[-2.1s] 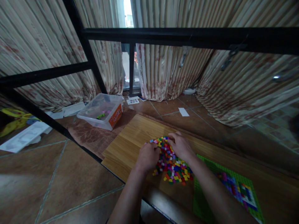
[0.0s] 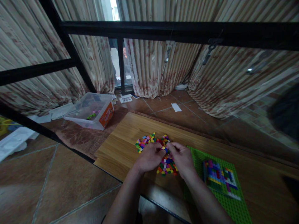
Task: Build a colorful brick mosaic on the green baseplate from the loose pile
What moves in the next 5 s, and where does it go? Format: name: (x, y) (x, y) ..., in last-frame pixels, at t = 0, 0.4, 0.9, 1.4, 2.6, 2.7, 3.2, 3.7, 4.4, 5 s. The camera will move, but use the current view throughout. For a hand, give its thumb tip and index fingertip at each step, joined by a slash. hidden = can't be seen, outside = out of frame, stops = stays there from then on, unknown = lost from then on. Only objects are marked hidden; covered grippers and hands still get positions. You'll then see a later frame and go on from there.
small pink brick: hidden hidden hidden hidden hidden hidden hidden hidden (157, 132) (160, 138)
small orange brick: hidden hidden hidden hidden hidden hidden hidden hidden (154, 134) (158, 141)
left hand: (165, 151)/(163, 158) (163, 152)/(162, 158) (162, 151)/(164, 155) (155, 147)/(159, 147) (141, 136)/(143, 136) (140, 136)/(142, 136) (135, 133)/(138, 137) (136, 134)/(139, 138) (159, 135)/(157, 139) (160, 140)/(162, 145)
right hand: (167, 143)/(165, 147) (164, 148)/(161, 147) (166, 145)/(163, 147) (172, 149)/(168, 150) (166, 140)/(163, 140) (162, 138)/(158, 137) (150, 138)/(147, 140) (149, 140)/(146, 141) (157, 133)/(157, 133) (161, 137)/(159, 140)

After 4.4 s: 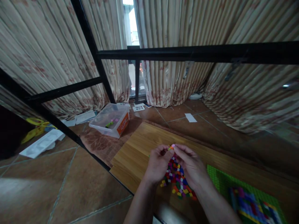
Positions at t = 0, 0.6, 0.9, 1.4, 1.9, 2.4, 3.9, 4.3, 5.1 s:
small pink brick: (173, 146) (176, 153) hidden hidden hidden hidden hidden hidden hidden
small orange brick: (171, 148) (174, 155) (174, 155) hidden hidden hidden hidden hidden hidden
small lime green brick: hidden hidden (171, 155) (177, 158) hidden hidden hidden hidden hidden
left hand: (176, 149)/(174, 153) (177, 155)/(179, 160) (173, 158)/(174, 163) (181, 161)/(179, 166) (177, 168)/(176, 174) (170, 170)/(174, 172) (150, 154)/(154, 155) (150, 153)/(154, 156) (156, 151)/(157, 157)
right hand: (174, 147)/(173, 147) (178, 151)/(175, 155) (179, 166)/(176, 168) (178, 156)/(176, 160) (187, 164)/(184, 164) (192, 167)/(188, 166) (195, 173)/(190, 168) (167, 158)/(163, 154) (164, 154)/(165, 155)

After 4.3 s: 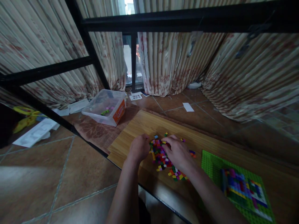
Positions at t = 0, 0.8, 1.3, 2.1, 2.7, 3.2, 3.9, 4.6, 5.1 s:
small magenta brick: hidden (163, 140) (170, 141) (171, 142) (178, 147) (177, 144) (176, 143) hidden hidden
left hand: (147, 140)/(151, 143) (154, 137)/(155, 144) (174, 143)/(173, 147) (171, 145)/(172, 149) (181, 149)/(179, 152) (180, 145)/(178, 151) (177, 145)/(176, 151) (163, 143)/(161, 148) (157, 149)/(160, 150)
right hand: (164, 144)/(160, 141) (162, 141)/(163, 142) (173, 139)/(171, 140) (183, 152)/(181, 153) (181, 144)/(178, 148) (184, 145)/(181, 149) (180, 144)/(175, 145) (178, 150)/(175, 150) (173, 154)/(171, 153)

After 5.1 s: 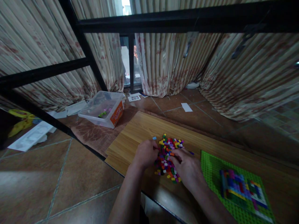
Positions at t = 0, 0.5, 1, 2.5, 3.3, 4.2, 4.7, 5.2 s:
left hand: (155, 151)/(159, 152) (148, 142)/(151, 147) (142, 144)/(145, 140) (150, 142)/(152, 147) (146, 140)/(149, 143) (143, 139)/(147, 139) (142, 138)/(146, 139) (143, 139)/(146, 143)
right hand: (171, 156)/(170, 154) (192, 169)/(187, 166) (194, 182)/(190, 169) (197, 158)/(190, 150) (194, 158)/(190, 153) (156, 160)/(155, 164) (158, 145)/(154, 144) (156, 149)/(152, 147)

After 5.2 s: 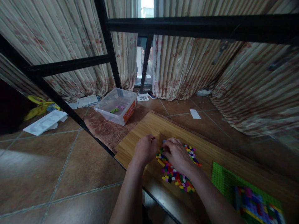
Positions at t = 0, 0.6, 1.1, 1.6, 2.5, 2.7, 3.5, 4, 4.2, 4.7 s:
left hand: (155, 140)/(157, 144) (170, 148)/(169, 154) (179, 148)/(179, 153) (182, 152)/(178, 153) (157, 147)/(161, 148) (158, 148)/(163, 149) (173, 146)/(172, 149) (172, 143)/(172, 148) (168, 144)/(170, 148) (174, 147)/(173, 149)
right hand: (166, 152)/(162, 150) (169, 150)/(168, 151) (180, 151)/(177, 151) (178, 154)/(175, 152) (167, 154)/(164, 152) (168, 153)/(164, 152) (175, 145)/(173, 144) (175, 147)/(172, 148) (176, 152)/(172, 155) (174, 145)/(171, 146)

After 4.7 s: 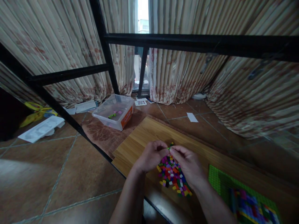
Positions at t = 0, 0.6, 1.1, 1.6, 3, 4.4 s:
left hand: (171, 151)/(170, 153) (157, 154)/(160, 157) (151, 147)/(153, 153) (152, 146)/(153, 152) (178, 154)/(177, 160) (160, 159)/(159, 164)
right hand: (170, 149)/(167, 150) (174, 159)/(173, 161) (160, 162)/(157, 162) (158, 163)/(155, 165) (180, 152)/(175, 154) (178, 161)/(175, 162)

